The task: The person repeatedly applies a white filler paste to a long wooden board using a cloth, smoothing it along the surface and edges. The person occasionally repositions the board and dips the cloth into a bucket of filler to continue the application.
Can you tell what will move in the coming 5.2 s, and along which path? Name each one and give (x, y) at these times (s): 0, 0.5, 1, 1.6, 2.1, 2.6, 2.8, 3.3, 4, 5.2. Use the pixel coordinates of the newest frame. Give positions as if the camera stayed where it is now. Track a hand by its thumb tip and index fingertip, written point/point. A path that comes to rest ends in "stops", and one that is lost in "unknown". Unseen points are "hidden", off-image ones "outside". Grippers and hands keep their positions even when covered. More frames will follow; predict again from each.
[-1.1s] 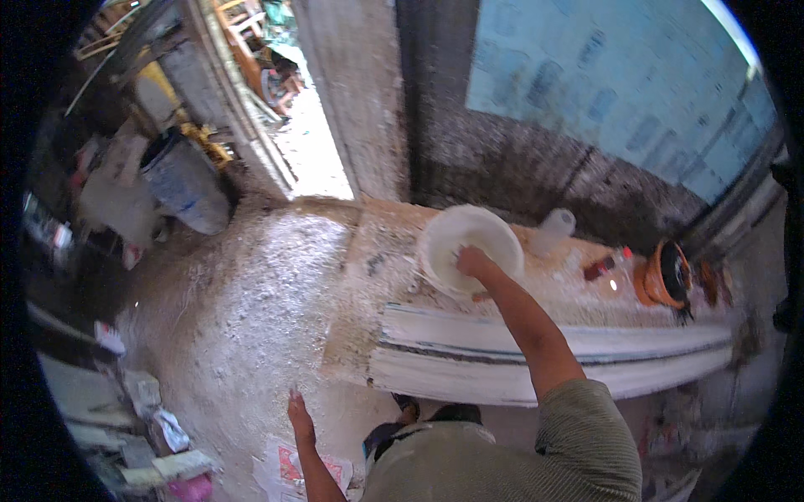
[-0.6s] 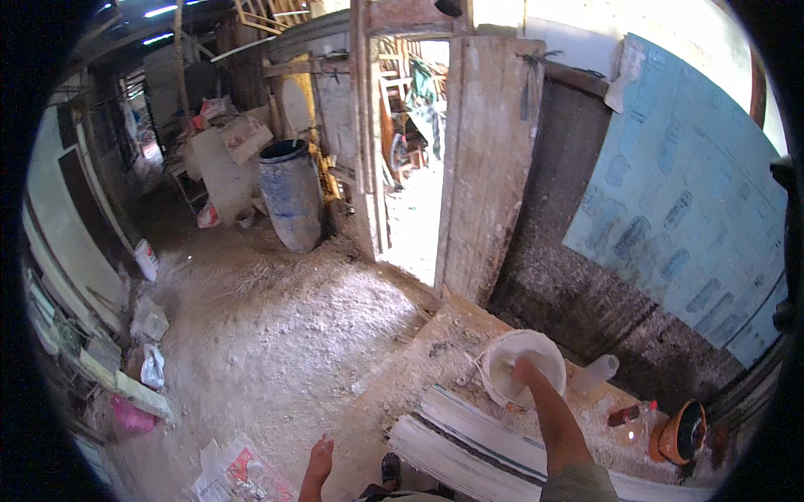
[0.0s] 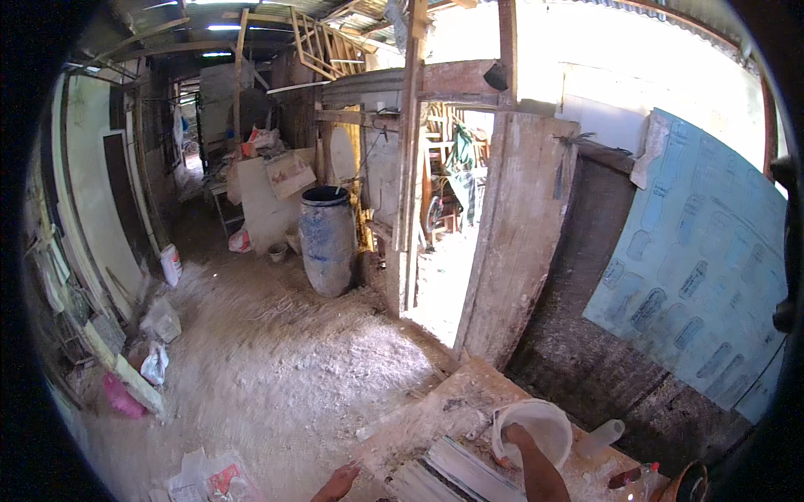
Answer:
white and orange bucket of filler: (533, 433) (533, 433) (533, 433) (520, 461) (538, 469) (432, 490) (369, 498) outside (372, 488) outside
white paste-covered cloth: hidden hidden hidden (485, 468) (518, 496) outside outside (457, 447) hidden outside
left hand: (362, 469)/(360, 461) (495, 414)/(487, 408) (502, 429)/(499, 415) (496, 432)/(500, 417) (489, 455)/(495, 439) (366, 499)/(367, 494) outside outside outside/(326, 486) outside
right hand: (502, 437)/(506, 436) (539, 460)/(543, 458) (480, 458)/(484, 456) (489, 458)/(484, 458) (506, 494)/(502, 488) outside outside (455, 455)/(452, 450) (376, 495)/(374, 488) outside

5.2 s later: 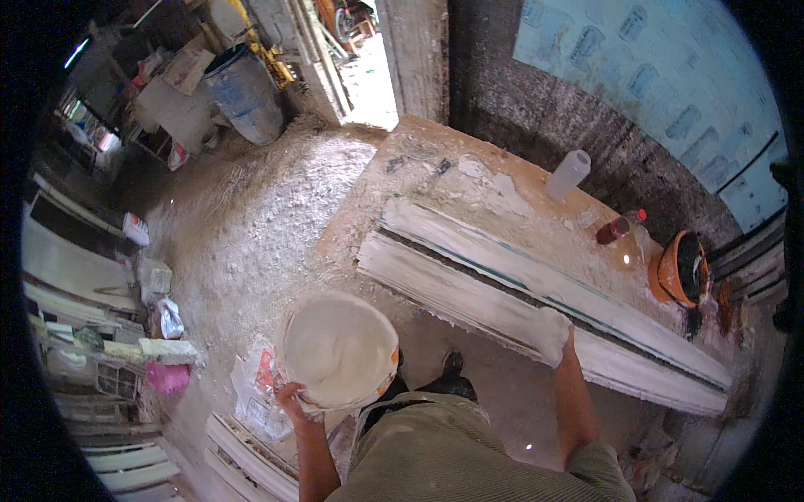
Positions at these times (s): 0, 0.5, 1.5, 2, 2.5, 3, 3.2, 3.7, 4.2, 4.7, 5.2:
white and orange bucket of filler: (337, 350) (301, 360) (406, 314) (470, 339) (459, 354) (456, 405) (487, 436) (569, 438) (633, 429) (673, 417) (681, 399)
white paste-covered cloth: (551, 335) (444, 264) (440, 304) (437, 331) (505, 347) (602, 364) (662, 378) (648, 375) (693, 384) (681, 377) (672, 379)
left hand: (294, 386)/(290, 375) (273, 399)/(268, 388) (359, 346)/(347, 316) (430, 370)/(417, 339) (414, 392)/(413, 386) (439, 458)/(416, 443) (466, 478)/(452, 471) (555, 481)/(545, 477) (618, 467)/(614, 464) (660, 443)/(656, 435) (673, 422)/(662, 418)
right hand: (537, 325)/(536, 321) (448, 259)/(448, 252) (366, 330)/(368, 323) (425, 350)/(423, 340) (488, 344)/(484, 331) (605, 351)/(601, 350) (649, 372)/(647, 373) (643, 378)/(642, 382) (687, 388)/(689, 387) (679, 382)/(683, 371) (671, 383)/(667, 382)

